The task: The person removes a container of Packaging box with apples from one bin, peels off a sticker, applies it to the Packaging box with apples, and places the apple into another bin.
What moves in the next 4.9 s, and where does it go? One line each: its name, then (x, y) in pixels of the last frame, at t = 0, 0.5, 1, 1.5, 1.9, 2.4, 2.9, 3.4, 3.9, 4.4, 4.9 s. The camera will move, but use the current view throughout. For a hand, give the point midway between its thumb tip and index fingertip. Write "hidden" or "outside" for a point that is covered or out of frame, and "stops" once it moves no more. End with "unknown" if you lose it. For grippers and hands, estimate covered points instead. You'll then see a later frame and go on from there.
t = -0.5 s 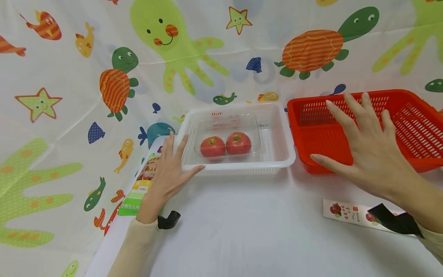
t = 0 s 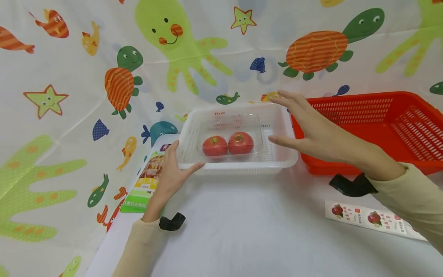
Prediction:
clear plastic box with two apples: (230, 138) (230, 138) (230, 138) (230, 138) (226, 138) (225, 139) (225, 138) (224, 138) (223, 137) (222, 134) (222, 128)
right hand: (268, 118) (251, 105) (248, 121) (247, 124) (246, 124) (249, 121) unknown

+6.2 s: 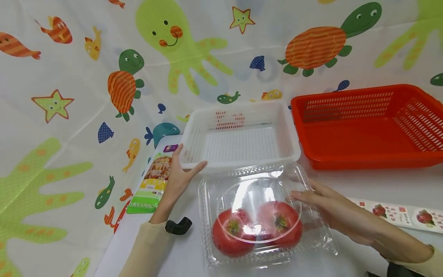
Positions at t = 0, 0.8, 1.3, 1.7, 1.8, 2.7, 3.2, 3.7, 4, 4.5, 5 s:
clear plastic box with two apples: (263, 216) (263, 210) (263, 206) stops
left hand: (188, 153) (188, 153) (189, 153) (189, 152) (189, 153) (188, 152) (189, 152) (189, 154) (188, 153) (224, 178) (230, 191)
right hand: (294, 184) (292, 191) (293, 188) (291, 189) (293, 188) (291, 187) (296, 185) (335, 190) (362, 197) (376, 208) (378, 213)

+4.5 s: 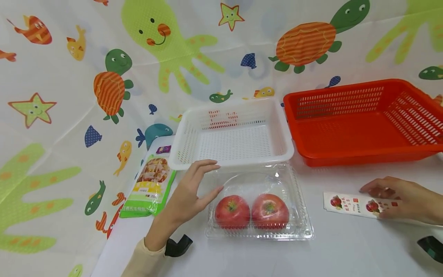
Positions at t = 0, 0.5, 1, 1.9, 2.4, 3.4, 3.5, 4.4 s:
white sticker backing strip: (374, 207) (376, 208) (364, 192) (333, 153) (289, 139) (268, 165) (267, 167) (269, 174)
apple label sticker: (343, 203) (344, 200) (339, 184) (321, 129) (287, 110) (268, 139) (268, 140) (268, 148)
left hand: (217, 179) (224, 191) (218, 192) (218, 190) (231, 174) (253, 164) stops

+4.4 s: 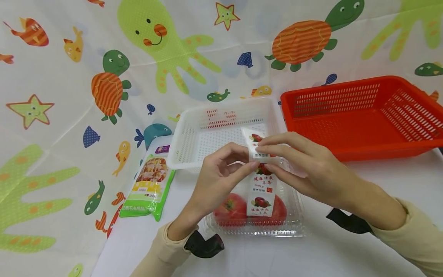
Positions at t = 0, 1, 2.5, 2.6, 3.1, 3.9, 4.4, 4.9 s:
white sticker backing strip: (262, 172) (252, 172) (179, 209) (180, 212) (191, 213) (192, 212) (197, 182) (197, 182)
apple label sticker: (258, 145) (252, 154) (280, 148) (279, 149) (276, 153) (271, 156) (273, 157) (268, 156)
left hand: (251, 163) (244, 165) (175, 198) (177, 201) (189, 199) (189, 200) (186, 198) (200, 175)
right hand: (260, 164) (263, 158) (298, 148) (297, 148) (294, 151) (288, 155) (287, 156) (281, 155)

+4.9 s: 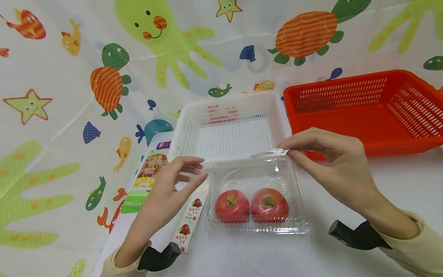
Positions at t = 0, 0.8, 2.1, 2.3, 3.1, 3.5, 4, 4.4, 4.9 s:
apple label sticker: (271, 153) (250, 170) (250, 188) (250, 189) (252, 192) (252, 193) (252, 193) (252, 190) (253, 188)
left hand: (202, 172) (238, 169) (241, 182) (242, 185) stops
right hand: (284, 152) (258, 186) (252, 185) (252, 187) stops

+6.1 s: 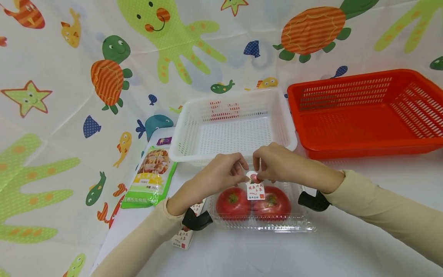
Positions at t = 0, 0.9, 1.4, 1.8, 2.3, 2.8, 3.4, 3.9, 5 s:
left hand: (243, 177) (242, 186) (245, 196) (226, 181) (223, 181) (246, 193) (244, 206) (240, 207) (215, 183)
right hand: (253, 178) (254, 183) (256, 198) (279, 182) (288, 180) (258, 190) (262, 205) (270, 200) (294, 186)

